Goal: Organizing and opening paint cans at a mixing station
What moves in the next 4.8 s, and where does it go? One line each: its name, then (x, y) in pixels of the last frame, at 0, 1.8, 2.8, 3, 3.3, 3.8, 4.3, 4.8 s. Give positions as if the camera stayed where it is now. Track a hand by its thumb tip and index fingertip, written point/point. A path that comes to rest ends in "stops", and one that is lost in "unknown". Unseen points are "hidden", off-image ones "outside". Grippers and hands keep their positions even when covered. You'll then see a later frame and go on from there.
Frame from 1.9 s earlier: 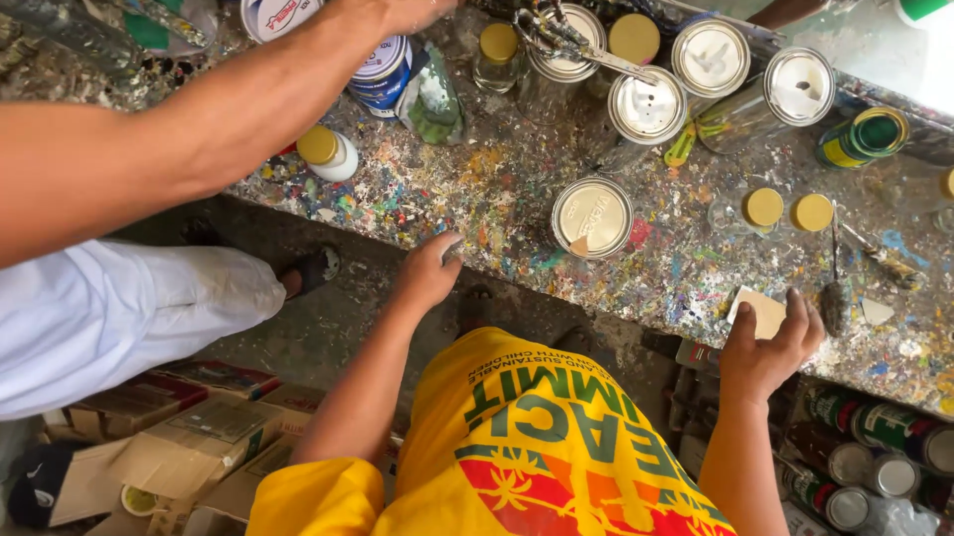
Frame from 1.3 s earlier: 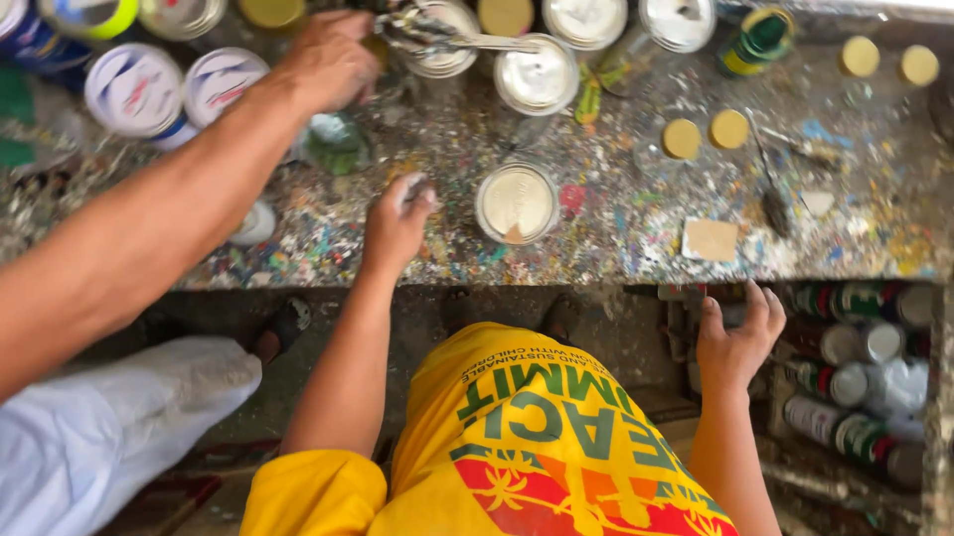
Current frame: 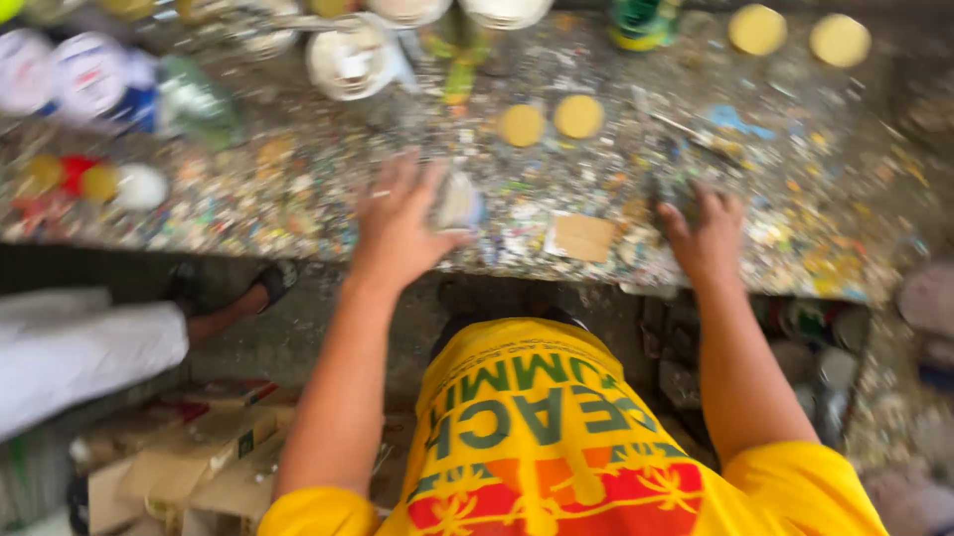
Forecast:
round metal can lid with tape tab: (432, 198) (458, 208) stops
small red paint bottle with gold cap: (63, 174) (63, 174) (63, 174) (63, 174) (63, 174) (63, 174) (77, 187) (15, 182)
left hand: (468, 239)/(444, 166) (403, 251)/(401, 239) (400, 255)/(395, 245) (402, 257)/(394, 244) (402, 261)/(398, 247) (234, 279)/(234, 274) (121, 188)/(75, 160) (51, 186)/outside

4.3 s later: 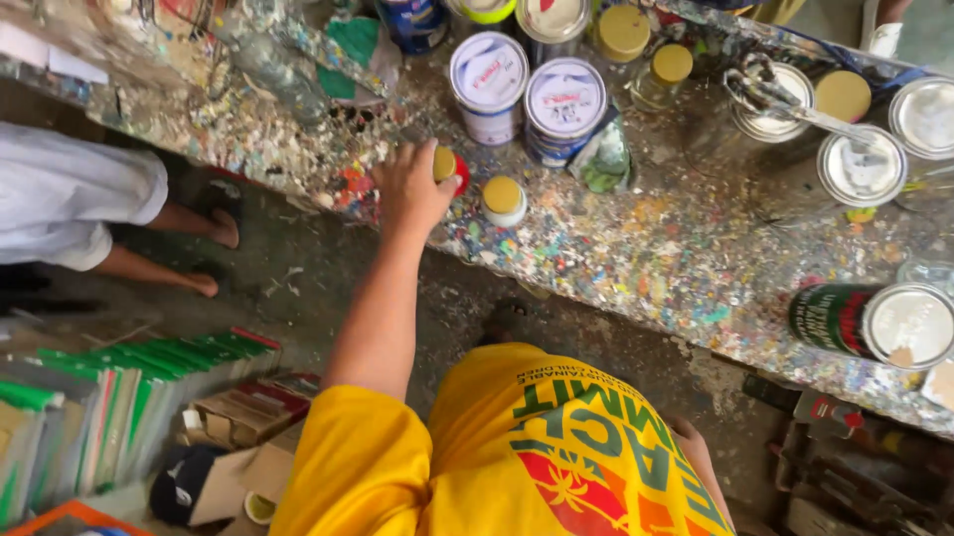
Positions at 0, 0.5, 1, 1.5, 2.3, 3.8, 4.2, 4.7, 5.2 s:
green urethane paint can: (857, 320) (857, 320) (857, 320) (857, 320) (857, 320) (883, 311) (880, 329) (843, 316) (893, 316)
round metal can lid with tape tab: (909, 326) (909, 326) (909, 326) (909, 326) (909, 326) (909, 303) (895, 322) (861, 314) (928, 321)
small red paint bottle with gold cap: (450, 170) (358, 141) (346, 137) stops
small white paint bottle with gold cap: (504, 201) (504, 201) (506, 203) (399, 152) (396, 142) stops
left hand: (455, 177)/(431, 138) (371, 152)/(334, 111) (510, 220)/(516, 181) (398, 162)/(393, 120) (566, 171)/(558, 147) (898, 351)/(918, 263) (882, 355)/(907, 282) (853, 356)/(870, 276) (888, 365)/outside
right hand: (660, 421)/(659, 417) (666, 438)/(671, 441) (639, 444)/(643, 432) (631, 432)/(640, 433) (613, 487)/(627, 501) outside outside outside outside

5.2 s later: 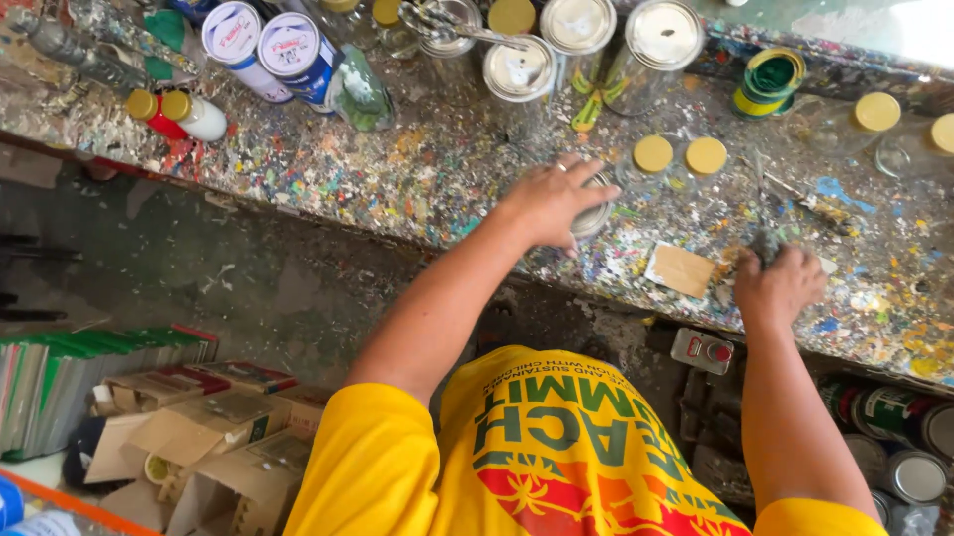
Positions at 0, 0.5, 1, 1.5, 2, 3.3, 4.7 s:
round metal can lid with tape tab: (587, 207) (585, 205) (592, 214) (586, 210) (592, 211) (584, 188) (569, 198)
paint-crusted screwdriver: (763, 220) (776, 294) (622, 315) (600, 291) (600, 261) (605, 277) (639, 289)
left hand: (572, 253)/(620, 188) (581, 256)/(611, 171) (587, 267)/(617, 180) (580, 265)/(615, 174) (581, 267)/(615, 175) (587, 210)/(603, 169) (531, 230)/(601, 192)
right hand: (750, 254)/(777, 257) (741, 342)/(759, 341) (638, 377)/(667, 347) (626, 367)/(646, 339) (631, 342)/(639, 309) (585, 320)/(597, 294) (614, 339)/(630, 313)

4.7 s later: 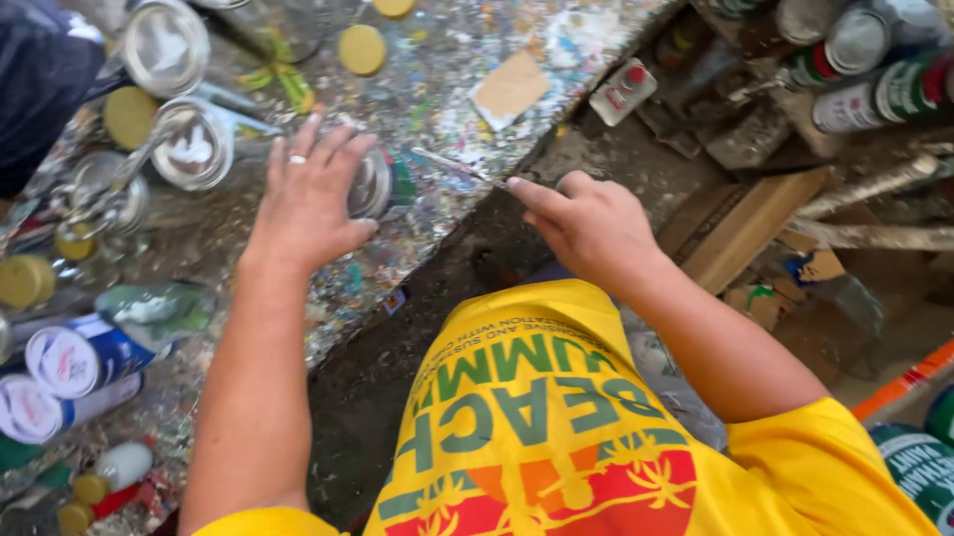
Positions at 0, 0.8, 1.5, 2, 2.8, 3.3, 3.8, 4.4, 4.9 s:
green urethane paint can: (380, 185) (379, 161) (379, 164) (366, 172) stops
round metal can lid with tape tab: (358, 180) (372, 156) (371, 160) (318, 143) (309, 150) (273, 203) (283, 278) (319, 317) (395, 377)
paint-crusted screwdriver: (480, 176) (443, 166) (462, 163) (436, 160) (464, 144) (502, 193) (565, 164) outside outside
left hand: (378, 233)/(372, 139) (425, 185)/(335, 124) (426, 183)/(339, 126) (337, 153)/(318, 124) (317, 145)/(323, 84) (242, 219)/(233, 148) (237, 305)/(256, 262) (278, 358)/(283, 312) (362, 416)/(348, 379)
right hand: (531, 216)/(514, 185) (506, 191)/(462, 161) (510, 201)/(484, 165) (485, 197)/(465, 167) (507, 187)/(491, 149) (522, 221)/(513, 187) (569, 192)/(569, 162) (617, 13)/outside outside

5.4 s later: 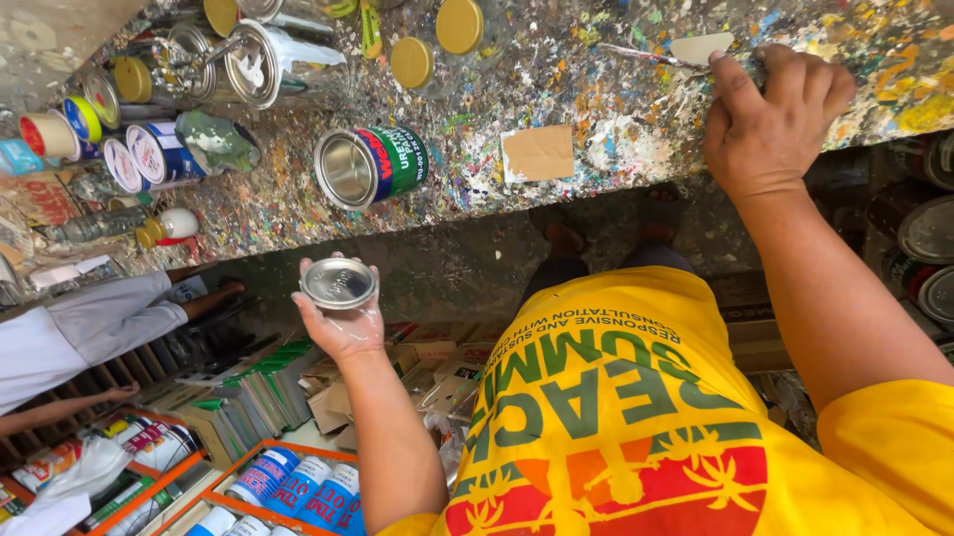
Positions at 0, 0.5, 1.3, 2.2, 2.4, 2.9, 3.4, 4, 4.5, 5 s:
green urethane paint can: (374, 165) (374, 165) (374, 165) (372, 154) (372, 154) (380, 153) (379, 159) (394, 142) (401, 137) (406, 134)
round metal can lid with tape tab: (338, 283) (345, 158) (343, 160) (359, 153) (357, 157) (363, 154) (362, 161) (378, 143) (387, 140) (390, 135)
paint-crusted screwdriver: (678, 63) (690, 56) (663, 62) (278, 211) (321, 177) (141, 196) (199, 197) (174, 284) (274, 209) (611, 122)
left hand: (297, 295)/(303, 262) (376, 166)/(305, 117) (258, 311)/(275, 238) (377, 159)/(366, 116) (377, 158)/(362, 115) (381, 159)/(372, 117) (380, 163)/(377, 129) (378, 148)/(379, 116) (384, 148)/(383, 118) (452, 175)/(376, 91)
right hand: (727, 92)/(720, 58) (724, 88)/(721, 55) (725, 73)/(733, 26) (350, 170)/(336, 143) (389, 143)/(387, 122) (254, 147)/(230, 129) (274, 155)/(253, 140) (297, 227)/(288, 203) (356, 165)/(351, 146) (650, 120)/(689, 107)

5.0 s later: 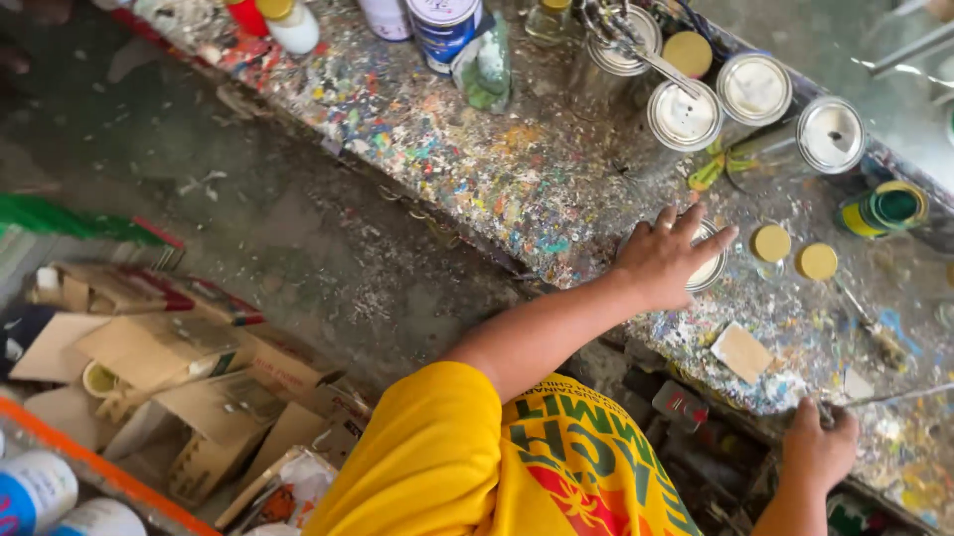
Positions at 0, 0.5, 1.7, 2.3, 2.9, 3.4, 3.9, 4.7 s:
green urethane paint can: (689, 258) (484, 178) (345, 58) stops
round metal can lid with tape tab: (698, 253) (470, 160) (336, 33) (336, 33) hidden hidden hidden hidden
paint-crusted screwdriver: (868, 400) (850, 375) hidden (850, 385) stops
left hand: (698, 316)/(736, 228) (505, 189)/(473, 117) (377, 119)/(364, 102) (299, 210)/(284, 213) (404, 324)/(380, 316) (409, 352)/(377, 340) (407, 353)/(372, 340) (403, 371)/(366, 354)
right hand: (813, 395)/(829, 406) (811, 388)/(852, 409) unknown

